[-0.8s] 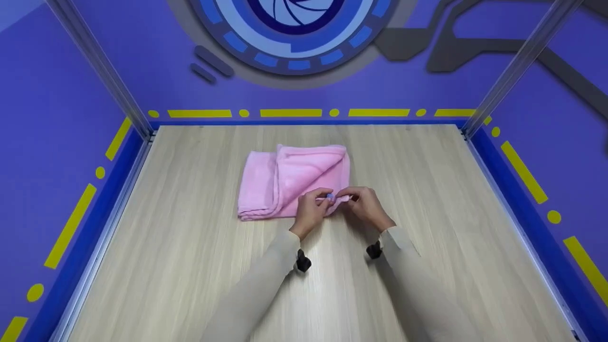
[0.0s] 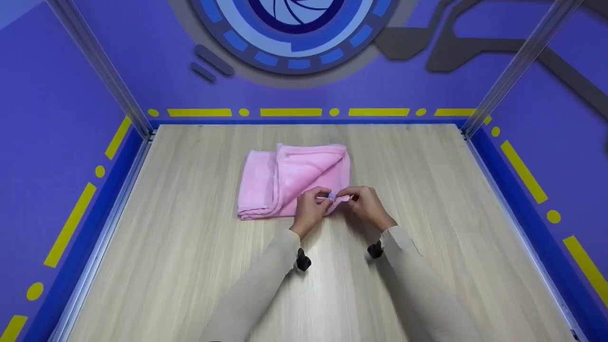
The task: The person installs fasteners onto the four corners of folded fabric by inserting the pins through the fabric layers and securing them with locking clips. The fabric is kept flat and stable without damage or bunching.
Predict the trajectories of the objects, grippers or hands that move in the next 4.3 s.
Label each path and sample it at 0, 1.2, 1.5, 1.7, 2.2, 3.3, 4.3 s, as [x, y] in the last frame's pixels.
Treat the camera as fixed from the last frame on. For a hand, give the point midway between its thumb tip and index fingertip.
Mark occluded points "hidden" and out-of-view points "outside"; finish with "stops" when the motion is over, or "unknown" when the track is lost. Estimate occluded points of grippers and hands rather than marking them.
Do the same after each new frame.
small blue round fastener: [332, 196] [338, 196] [342, 200] stops
left hand: [335, 198] [332, 196] [324, 193] [319, 195] [313, 197] [285, 177] [282, 154]
right hand: [346, 201] [348, 203] [350, 208] [351, 210] [352, 211] [367, 185] [371, 186]

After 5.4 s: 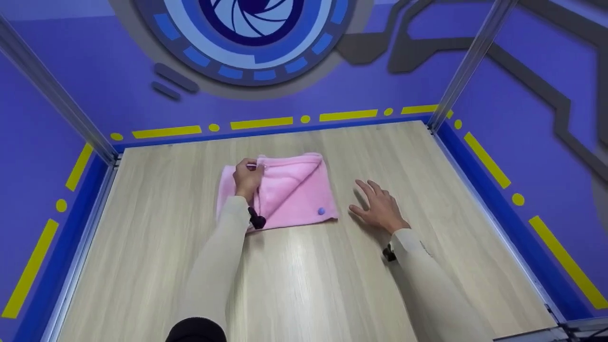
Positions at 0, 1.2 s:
left hand: [266, 168] [333, 212]

